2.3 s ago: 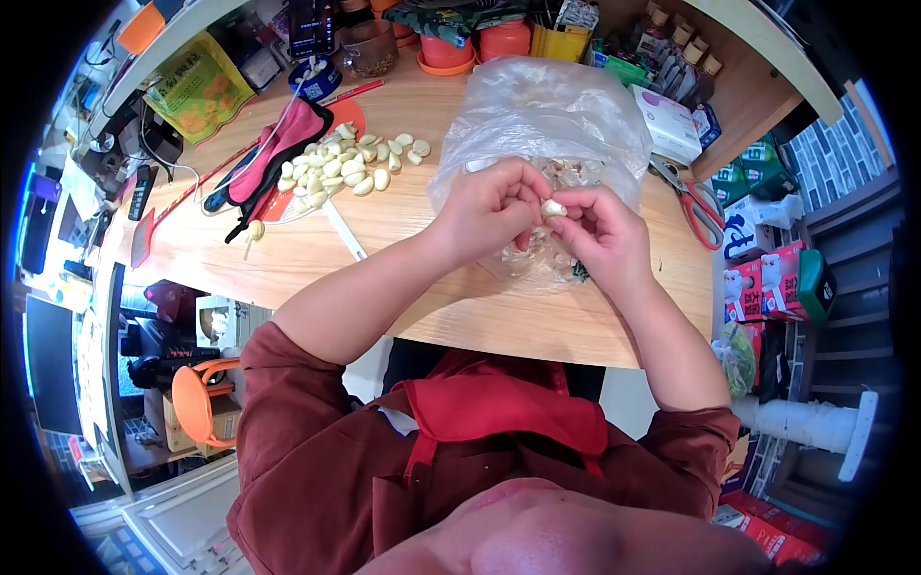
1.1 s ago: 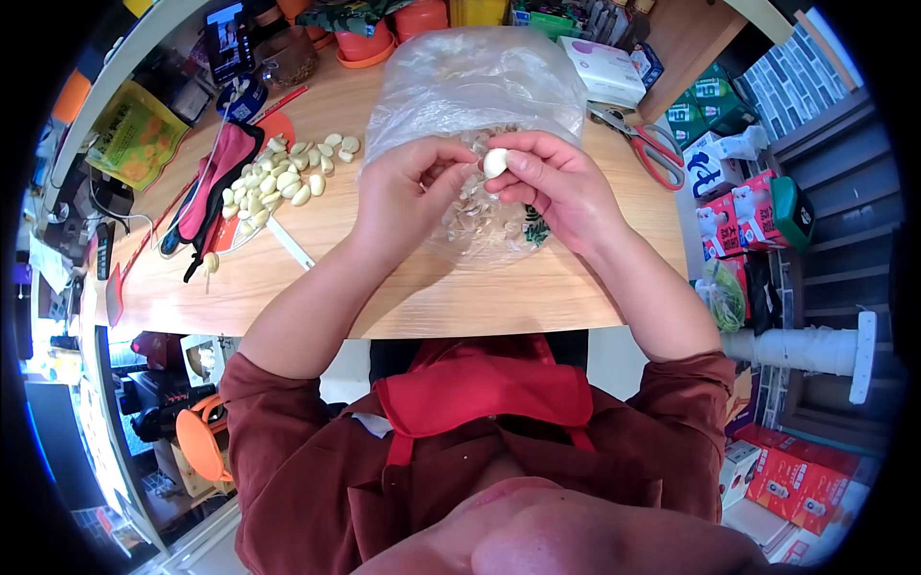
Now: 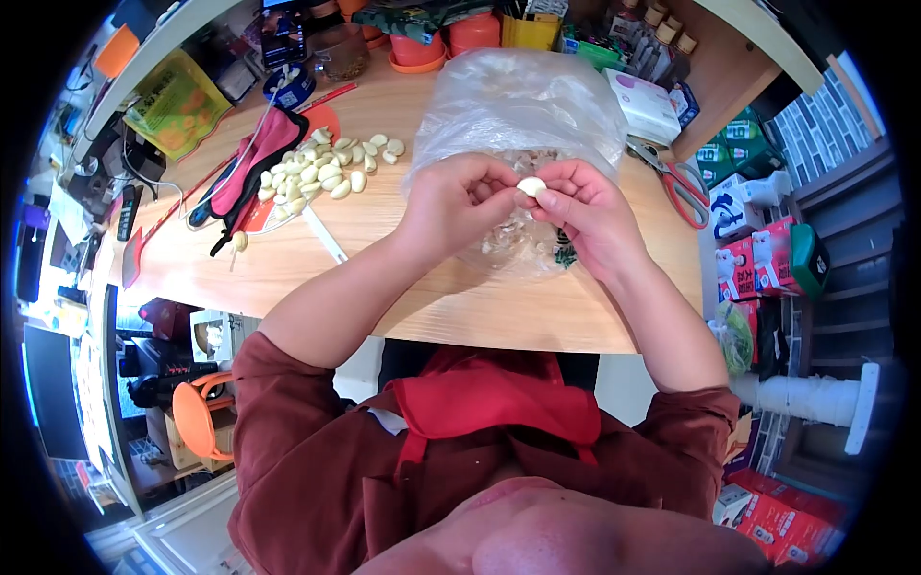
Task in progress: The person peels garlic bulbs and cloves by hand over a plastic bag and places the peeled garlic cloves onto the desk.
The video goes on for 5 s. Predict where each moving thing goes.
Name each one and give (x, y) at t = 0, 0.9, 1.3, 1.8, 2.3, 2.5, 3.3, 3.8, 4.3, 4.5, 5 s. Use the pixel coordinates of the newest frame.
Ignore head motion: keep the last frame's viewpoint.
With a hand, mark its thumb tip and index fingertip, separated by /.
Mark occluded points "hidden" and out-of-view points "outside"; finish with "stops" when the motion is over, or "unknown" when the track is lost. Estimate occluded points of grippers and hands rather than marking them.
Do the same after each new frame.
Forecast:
peeled garlic clove: (531, 187) (531, 188) (528, 192) (524, 207) (527, 206) (527, 198) (541, 188) (542, 190) (562, 178) (568, 183) (572, 193)
left hand: (516, 194)/(513, 184) (508, 188)/(507, 184) (507, 187)/(505, 185) (503, 184)/(500, 183) (488, 169)/(487, 170) (492, 172)/(488, 175) (498, 187)/(502, 181) (513, 189)/(520, 176) (523, 209)/(523, 197) (528, 216)/(529, 207) (525, 224)/(530, 210)
right hand: (547, 191)/(538, 176) (548, 191)/(538, 179) (549, 192)/(536, 183) (543, 199)/(526, 187) (542, 205)/(526, 188) (542, 207)/(531, 186) (560, 184)/(544, 176) (560, 184)/(547, 182) (586, 171)/(563, 166) (592, 176)/(569, 169) (596, 184)/(571, 177)

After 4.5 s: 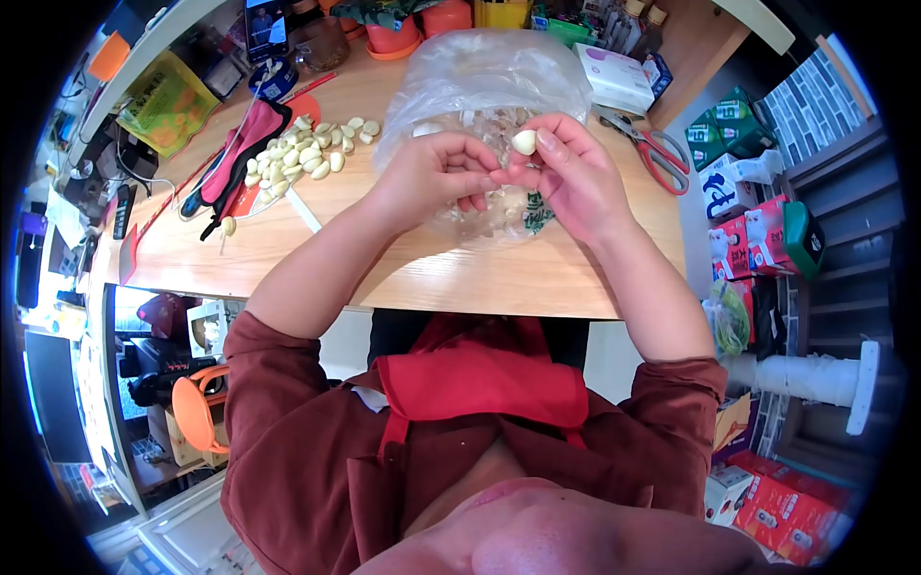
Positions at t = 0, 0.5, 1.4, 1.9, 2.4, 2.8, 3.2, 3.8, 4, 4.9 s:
peeled garlic clove: (525, 142) (528, 151) (522, 188) (520, 187) (529, 194) (517, 206) (530, 186) (529, 188) (527, 198) (523, 181)
left hand: (492, 179)/(493, 172) (488, 186)/(493, 173) (490, 207)/(490, 195) (489, 209)/(490, 194) (486, 212)/(488, 198) (489, 208)/(489, 196) (483, 199)/(483, 188) (483, 209)/(486, 196) (483, 216)/(485, 204) (477, 166)/(487, 163)
right hand: (548, 134)/(526, 130) (551, 141)/(527, 136) (535, 173)/(517, 171) (534, 176)/(516, 172) (545, 179)/(525, 179) (536, 188)/(511, 191) (546, 173)/(527, 168) (545, 174)/(526, 172) (542, 184)/(522, 183) (538, 167)/(518, 165)

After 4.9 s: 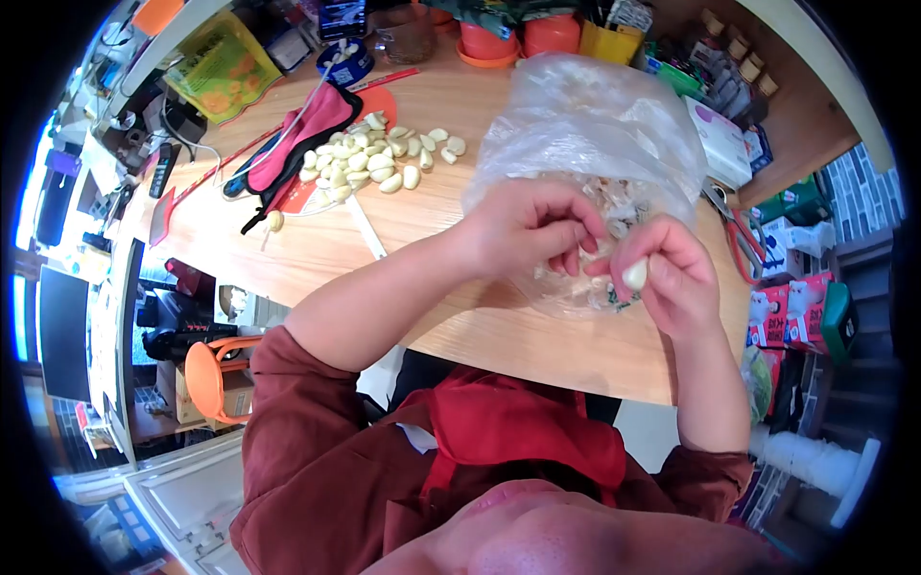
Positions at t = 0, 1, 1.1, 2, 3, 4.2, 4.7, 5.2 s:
peeled garlic clove: (635, 275) (633, 257) (626, 262) (576, 202) hidden hidden hidden hidden
yellowish garlic clove: (273, 220) (273, 220) (273, 220) (273, 220) (273, 220) (266, 242) hidden hidden
left hand: (583, 235)/(594, 234) (574, 237)/(583, 230) (569, 229)/(581, 222) (567, 211)/(595, 185) (243, 187)/(246, 174) (273, 257)/(269, 236) (343, 189)/(335, 166) (554, 301)/(572, 279)
right hand: (655, 265)/(632, 254) (653, 249)/(639, 237) (646, 256)/(632, 244) (615, 254)/(603, 240) (597, 268)/(591, 260) (591, 288)/(588, 272) (599, 301)/(596, 284) (809, 378)/(804, 362)

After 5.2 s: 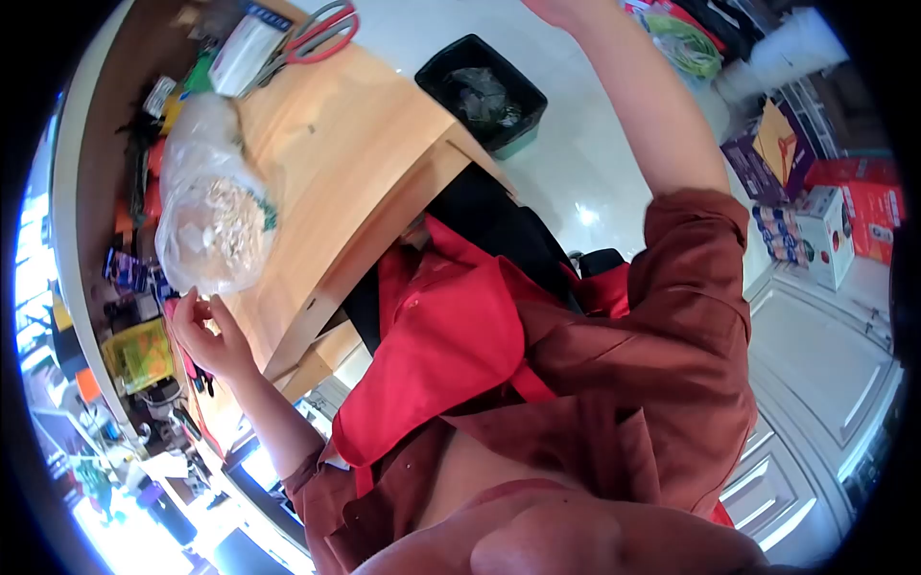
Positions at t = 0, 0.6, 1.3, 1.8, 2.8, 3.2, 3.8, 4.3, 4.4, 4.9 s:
clear plastic bag of garlic bulbs: hidden (689, 300) (682, 326) (670, 327) (684, 317) (681, 317) (683, 317) (678, 315) (676, 312) (682, 260)
left hand: (214, 295)/(195, 288) (427, 153)/(448, 99) (440, 146)/(457, 96) (438, 147)/(452, 98) (435, 157)/(438, 101) (440, 155)/(440, 99) (438, 155)/(440, 98) (434, 153)/(438, 98) (431, 153)/(436, 97) (420, 152)/(432, 97)
right hand: outside (603, 257)/(604, 261) (679, 352)/(682, 354) (663, 313)/(674, 301) (681, 307)/(689, 299) (664, 306)/(674, 284) (674, 297)/(680, 298) (673, 292)/(674, 292) (677, 289)/(680, 287) (737, 250)/(736, 248)

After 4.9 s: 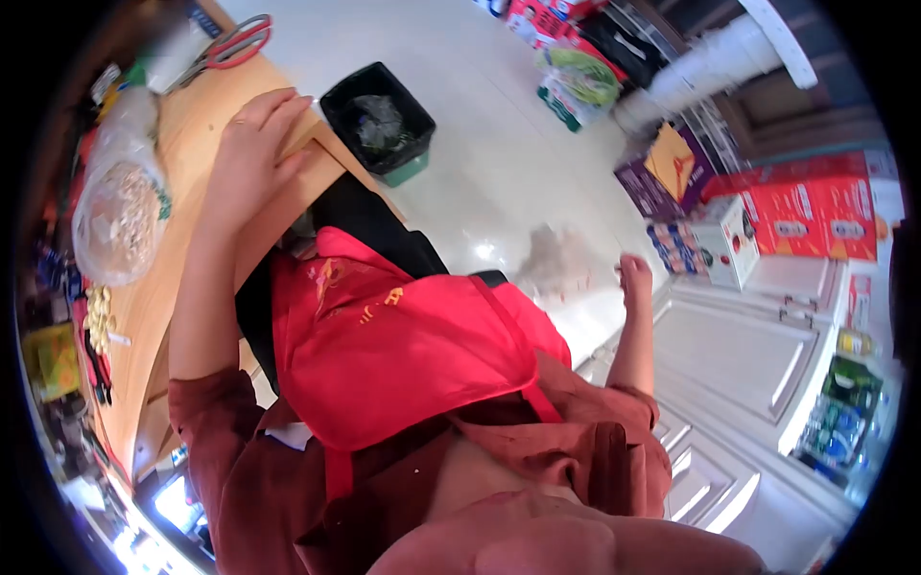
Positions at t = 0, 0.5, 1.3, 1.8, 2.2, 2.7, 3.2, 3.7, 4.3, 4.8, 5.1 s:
clear plastic bag of garlic bulbs: (564, 270) (539, 138) (476, 204) (527, 259) hidden hidden hidden hidden hidden hidden hidden
white garlic bulb: hidden hidden hidden (380, 198) (126, 227) (99, 249) (89, 259) (101, 234) (101, 234) (105, 238) (103, 247)
left hand: (292, 149)/(306, 98) (413, 199)/(446, 179) (448, 239)/(462, 217) (393, 225)/(387, 188) (141, 232)/(137, 208) (84, 259)/(92, 234) (81, 271)/(85, 246) (100, 232)/(115, 222) (90, 233)/(110, 218) (105, 250)/(111, 222) (108, 257)/(105, 226)
right hand: (622, 256)/(622, 255) (663, 70)/(658, 47) (714, 125)/(666, 15) (627, 252)/(627, 244) (626, 309)/(628, 308) (584, 304)/(585, 307) (586, 303)/(585, 307) (350, 127)/(344, 111) (105, 236)/(94, 224) (108, 236)/(105, 223) (105, 245)/(104, 235)

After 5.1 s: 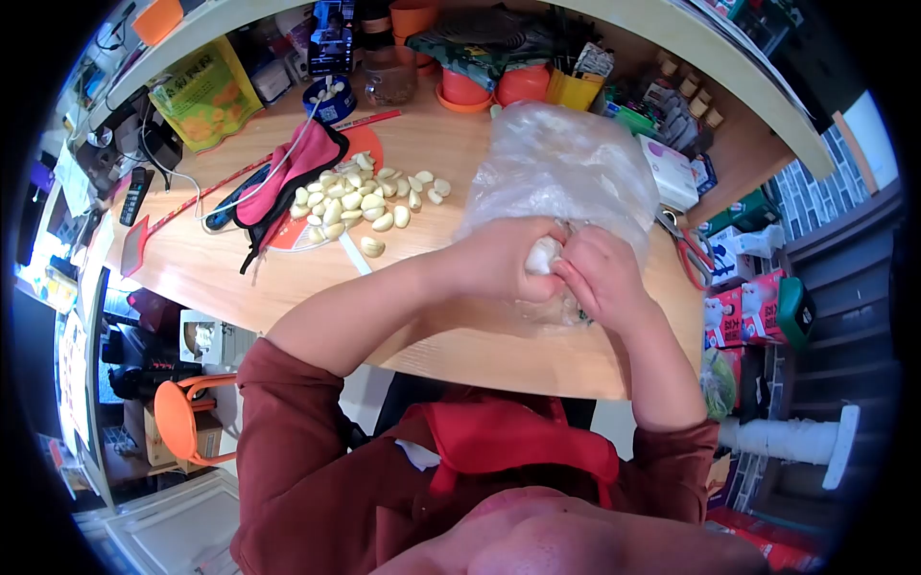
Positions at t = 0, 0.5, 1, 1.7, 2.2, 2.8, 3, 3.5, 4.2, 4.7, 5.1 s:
white garlic bulb: (544, 257) (537, 231) (540, 234) (535, 238) (534, 238) (535, 240) (532, 243) (531, 239) (542, 222) (545, 235) (546, 226)
left hand: (553, 288)/(561, 244) (550, 257)/(549, 208) (560, 260)/(556, 215) (548, 263)/(544, 223) (549, 262)/(544, 234) (555, 262)/(553, 231) (554, 274)/(548, 240) (555, 261)/(548, 229) (546, 241)/(546, 205) (552, 265)/(555, 213) (554, 249)/(550, 207)
right hand: (556, 268)/(569, 263) (555, 236)/(561, 239) (563, 241)/(564, 229) (559, 250)/(562, 236) (563, 245)/(571, 238) (563, 249)/(562, 236) (563, 252)/(559, 240) (569, 240)/(574, 232) (584, 230)/(580, 210) (567, 241)/(571, 230) (578, 226)/(582, 219)

